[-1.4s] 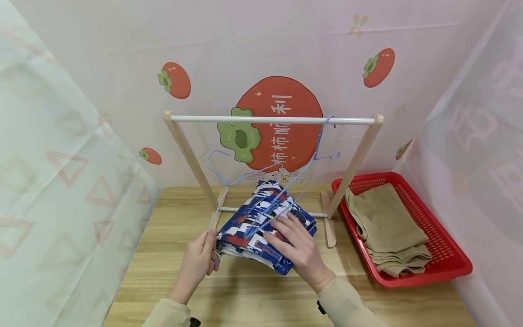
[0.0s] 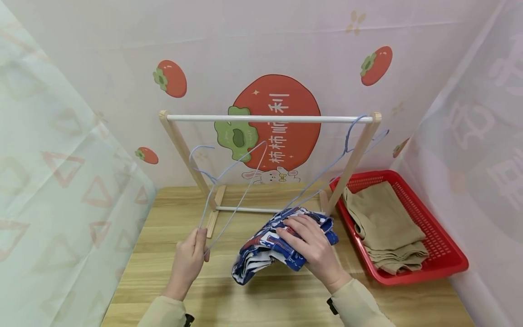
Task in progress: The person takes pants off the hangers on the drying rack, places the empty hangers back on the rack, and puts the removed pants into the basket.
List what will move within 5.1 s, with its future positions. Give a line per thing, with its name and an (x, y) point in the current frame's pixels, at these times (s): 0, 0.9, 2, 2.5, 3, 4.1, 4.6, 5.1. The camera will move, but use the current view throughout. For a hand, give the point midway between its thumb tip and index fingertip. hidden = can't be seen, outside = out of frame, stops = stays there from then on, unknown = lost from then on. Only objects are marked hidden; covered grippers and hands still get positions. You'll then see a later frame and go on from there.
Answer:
blue, white and red patterned pants: (282, 243) (293, 241) (311, 242) (326, 235) (337, 231) (365, 216) (378, 210) (393, 201)
light blue wire hanger: (226, 198) (222, 174) (223, 172) (222, 171) (220, 172) (208, 171) stops
left hand: (200, 240) (197, 221) (202, 209) (204, 208) (200, 213) (234, 258) (241, 263) (242, 274)
right hand: (277, 238) (288, 238) (302, 235) (316, 228) (329, 227) (356, 210) (375, 200) (393, 190)

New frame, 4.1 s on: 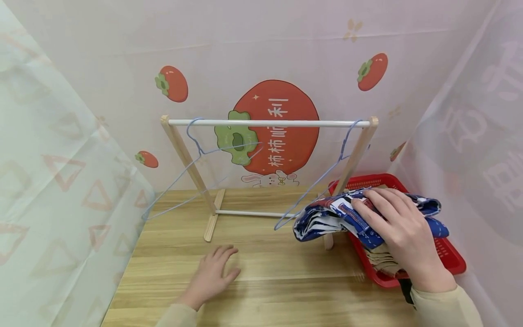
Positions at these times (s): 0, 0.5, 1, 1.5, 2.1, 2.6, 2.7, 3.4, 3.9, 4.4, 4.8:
blue, white and red patterned pants: (364, 216) (376, 211) (391, 202) (392, 194) (394, 182) (399, 160) (401, 156) (383, 173) (385, 179) (388, 185) (388, 190)
left hand: (234, 261) (241, 266) (242, 277) stops
right hand: (355, 211) (373, 201) (391, 191) (394, 179) (393, 164) (396, 143) (397, 140) (386, 166) (390, 171) (392, 180) (394, 191)

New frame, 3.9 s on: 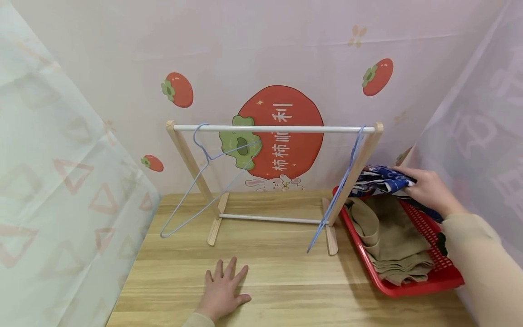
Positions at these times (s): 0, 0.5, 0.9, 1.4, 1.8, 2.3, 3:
blue, white and red patterned pants: (391, 184) (394, 190) (393, 195) (388, 200) (389, 204) (388, 208) hidden
right hand: (396, 176) (397, 185) (400, 196) (400, 211) (398, 224) (393, 236) unknown

